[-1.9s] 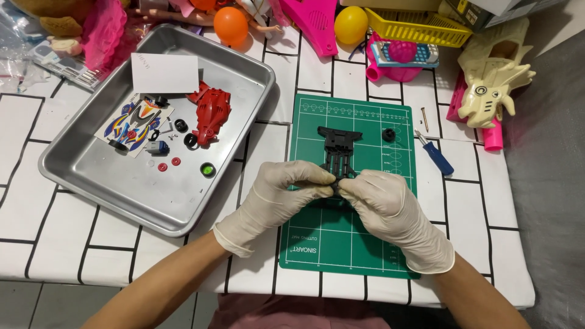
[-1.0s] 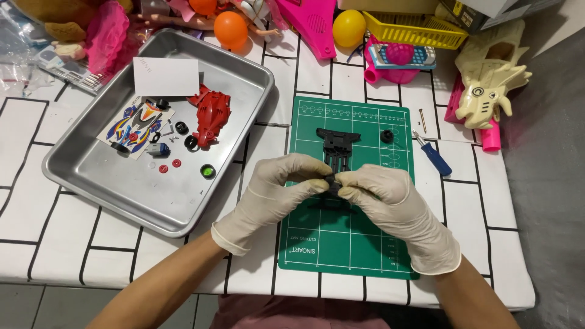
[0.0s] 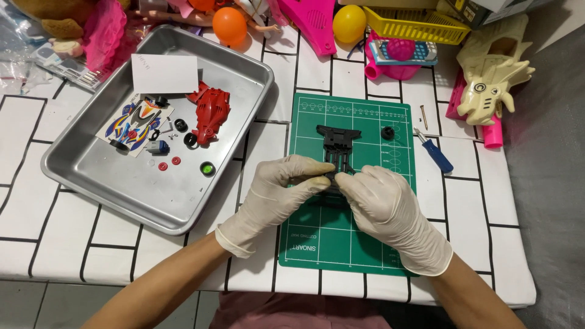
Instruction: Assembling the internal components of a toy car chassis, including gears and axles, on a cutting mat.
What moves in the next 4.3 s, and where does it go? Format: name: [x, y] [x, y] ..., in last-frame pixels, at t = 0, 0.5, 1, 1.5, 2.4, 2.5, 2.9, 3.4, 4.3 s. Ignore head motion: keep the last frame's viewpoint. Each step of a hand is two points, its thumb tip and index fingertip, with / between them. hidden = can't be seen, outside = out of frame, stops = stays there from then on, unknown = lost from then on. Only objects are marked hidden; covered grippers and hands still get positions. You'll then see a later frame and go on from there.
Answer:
black wheel hub: [333, 178] [337, 179] [336, 182] [349, 169] [355, 163] [357, 161] [355, 152] [352, 159] [351, 170]
black rubber tire: [207, 168] [207, 168] [207, 168] [211, 169] [300, 147] [334, 150] [347, 150] [347, 159] [348, 170]
left hand: [330, 183]/[330, 164] [334, 185]/[335, 166] [333, 190]/[338, 166] [215, 152]/[216, 146] [302, 151]/[312, 129] [335, 154]/[343, 131] [350, 154]/[351, 133] [349, 163]/[349, 142] [348, 170]/[350, 153]
right hand: [351, 182]/[332, 177] [343, 184]/[339, 182] [340, 182]/[337, 188] [353, 171]/[352, 171] [360, 166]/[357, 167] [361, 164]/[360, 162] [361, 155]/[358, 153] [357, 159]/[355, 158] [357, 169]/[352, 172]

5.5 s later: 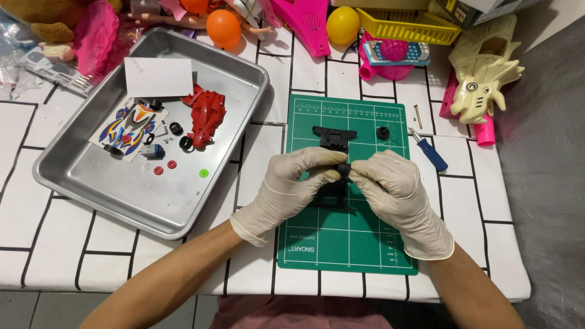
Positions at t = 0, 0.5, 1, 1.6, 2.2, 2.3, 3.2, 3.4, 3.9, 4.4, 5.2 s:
left hand: [343, 173]/[344, 154] [344, 176]/[345, 157] [344, 177]/[344, 157] [347, 183]/[348, 161] [350, 188]/[349, 166] [348, 186]/[346, 164] [348, 187]/[348, 167] [344, 184]/[342, 160] [343, 177]/[340, 155] [341, 181]/[340, 161] [342, 187]/[340, 168]

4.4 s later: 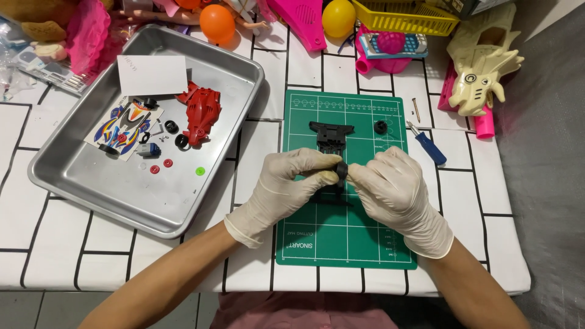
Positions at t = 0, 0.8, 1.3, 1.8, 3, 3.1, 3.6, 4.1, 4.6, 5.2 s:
black wheel hub: [342, 171] [338, 174] [340, 163] [339, 164] [338, 164] [337, 164] [342, 164] [355, 160] [389, 141] [388, 142]
black rubber tire: [342, 171] [338, 174] [339, 163] [338, 164] [337, 164] [336, 164] [341, 164] [355, 160] [389, 141] [388, 142]
left hand: [338, 178]/[337, 157] [340, 183]/[337, 164] [341, 172]/[337, 152] [337, 170]/[336, 149] [335, 168]/[335, 151] [337, 173]/[334, 152] [334, 161]/[333, 140] [331, 158]/[332, 141] [323, 158]/[329, 146] [315, 150]/[319, 145]
right hand: [354, 167]/[342, 167] [349, 171]/[334, 171] [345, 161]/[347, 163] [350, 167]/[350, 168] [348, 164]/[348, 166] [346, 166]/[345, 170] [350, 160]/[348, 157] [373, 153]/[374, 147] [399, 134]/[400, 130] [402, 133]/[416, 104]

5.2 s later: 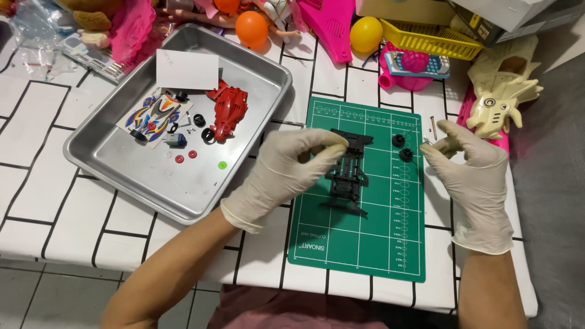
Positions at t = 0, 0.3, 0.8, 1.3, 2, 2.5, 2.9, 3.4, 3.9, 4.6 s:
silver metal contact plate: [185, 121] [185, 117] [185, 110] [186, 104] [343, 186] [352, 172] [354, 174] [348, 184] [347, 188] [349, 192]
left hand: [344, 152]/[348, 147] [227, 97]/[227, 84] [189, 116]/[188, 105] [175, 91]/[179, 88] [341, 178]/[349, 172] [346, 174]/[354, 164] [338, 221]/[348, 157] [332, 209]/[347, 149] [335, 207]/[343, 163] [337, 208]/[341, 167]
right hand: [422, 146]/[439, 120] [444, 135]/[470, 104] [445, 137]/[458, 116] [444, 134]/[457, 116] [353, 188]/[354, 191] [362, 176]/[358, 177] [357, 182]/[355, 169] [357, 181]/[353, 174] [359, 181]/[354, 178] [373, 180]/[358, 176]

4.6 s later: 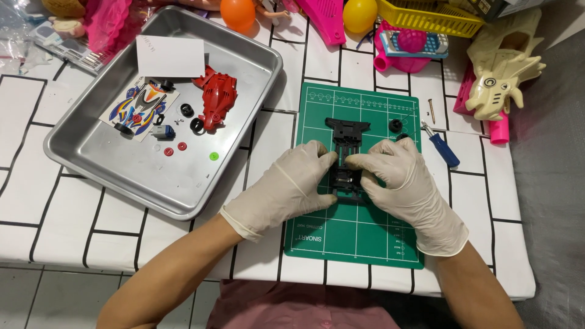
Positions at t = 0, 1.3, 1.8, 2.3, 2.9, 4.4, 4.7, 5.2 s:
tiny metal clip: [179, 122] [179, 122] [181, 122] [183, 123] [352, 162] hidden hidden hidden
left hand: [332, 197]/[335, 154] [271, 117]/[271, 105] [170, 128]/[178, 121] [185, 119]/[190, 112] [349, 170]/[354, 170] [332, 205]/[333, 128] stops
right hand: [368, 167]/[352, 164] [380, 161]/[358, 157] [384, 162]/[363, 154] [382, 157]/[363, 153] [363, 170]/[357, 157] [347, 173]/[342, 159] [349, 169]/[342, 159] [347, 166]/[347, 166]

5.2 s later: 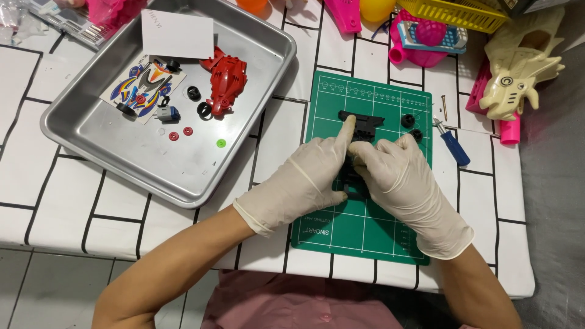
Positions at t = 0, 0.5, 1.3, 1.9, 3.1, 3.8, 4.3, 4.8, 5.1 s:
right hand: [359, 159]/[360, 159] [360, 160]/[360, 160] [361, 158]/[361, 162] [362, 156]/[363, 152] [361, 165]/[360, 141] [358, 164]/[354, 144] stops

